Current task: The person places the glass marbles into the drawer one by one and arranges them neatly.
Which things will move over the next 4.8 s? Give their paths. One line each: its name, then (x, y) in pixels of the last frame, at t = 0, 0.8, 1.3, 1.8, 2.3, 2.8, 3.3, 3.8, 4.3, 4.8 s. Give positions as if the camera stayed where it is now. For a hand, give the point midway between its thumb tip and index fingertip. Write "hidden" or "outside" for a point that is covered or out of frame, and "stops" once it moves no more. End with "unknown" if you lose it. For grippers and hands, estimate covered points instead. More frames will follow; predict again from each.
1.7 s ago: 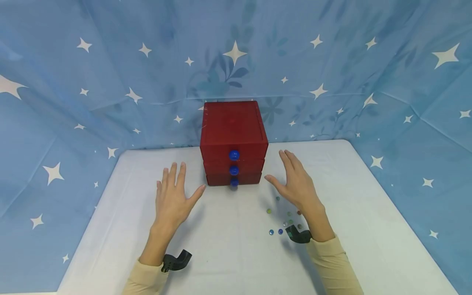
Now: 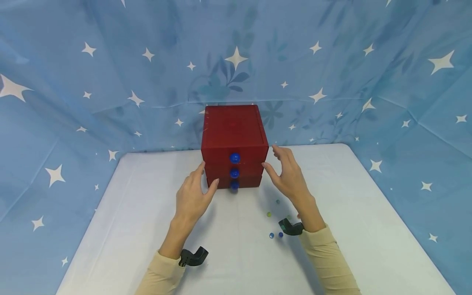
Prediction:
left hand: (214, 172) (221, 169) (225, 166) (229, 164) (233, 162) (236, 161) (239, 161) stops

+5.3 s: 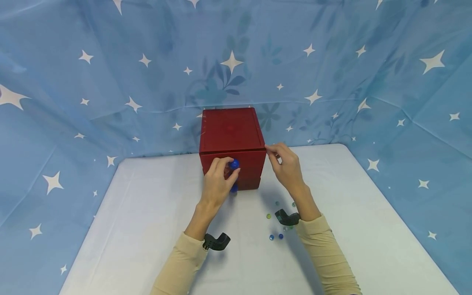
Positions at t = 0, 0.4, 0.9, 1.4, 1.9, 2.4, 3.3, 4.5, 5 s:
red top drawer with blue knob: (233, 161) (234, 163) (234, 165) (235, 168) (235, 171) (235, 173) stops
left hand: (240, 166) (240, 169) (240, 171) (240, 174) (241, 178) (242, 182) stops

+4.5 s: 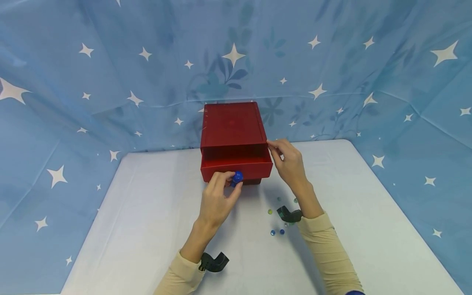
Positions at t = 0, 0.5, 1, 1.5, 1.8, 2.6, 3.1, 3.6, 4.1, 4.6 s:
left hand: (242, 181) (241, 181) (239, 180) (227, 172) (216, 165) (199, 147) (205, 145) stops
right hand: (272, 145) (272, 146) (273, 146) (274, 147) (275, 147) (275, 148) (276, 151) (277, 153) (280, 158) (284, 163)

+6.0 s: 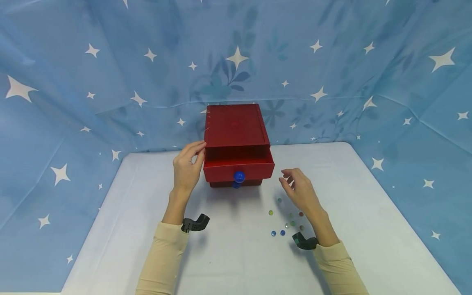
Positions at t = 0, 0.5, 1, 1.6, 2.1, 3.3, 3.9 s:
pale teal glass marble: (280, 200) (280, 200) (280, 200) (280, 200) (280, 201) (280, 200) (280, 189)
right hand: (284, 177) (284, 181) (283, 190) (283, 196) (283, 201) (283, 201) (282, 190)

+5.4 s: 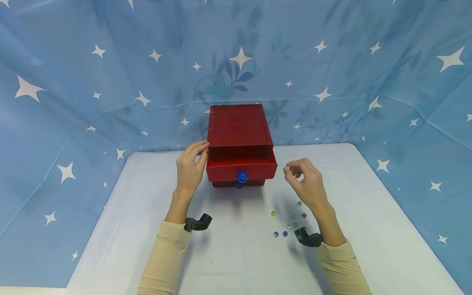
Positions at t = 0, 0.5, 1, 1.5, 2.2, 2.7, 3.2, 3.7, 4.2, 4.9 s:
pale teal glass marble: (287, 169) (287, 164) (282, 160) (276, 156) (267, 154) hidden hidden hidden hidden hidden
right hand: (291, 169) (291, 165) (286, 161) (279, 158) (271, 157) (271, 157) (277, 156) (281, 158) (285, 159) (290, 162)

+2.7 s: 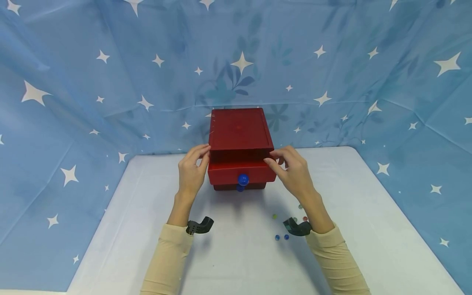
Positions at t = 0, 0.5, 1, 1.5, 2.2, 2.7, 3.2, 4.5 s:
right hand: (272, 160) (278, 159) (282, 160) (285, 162) (291, 164) (292, 167) (295, 172) (305, 182)

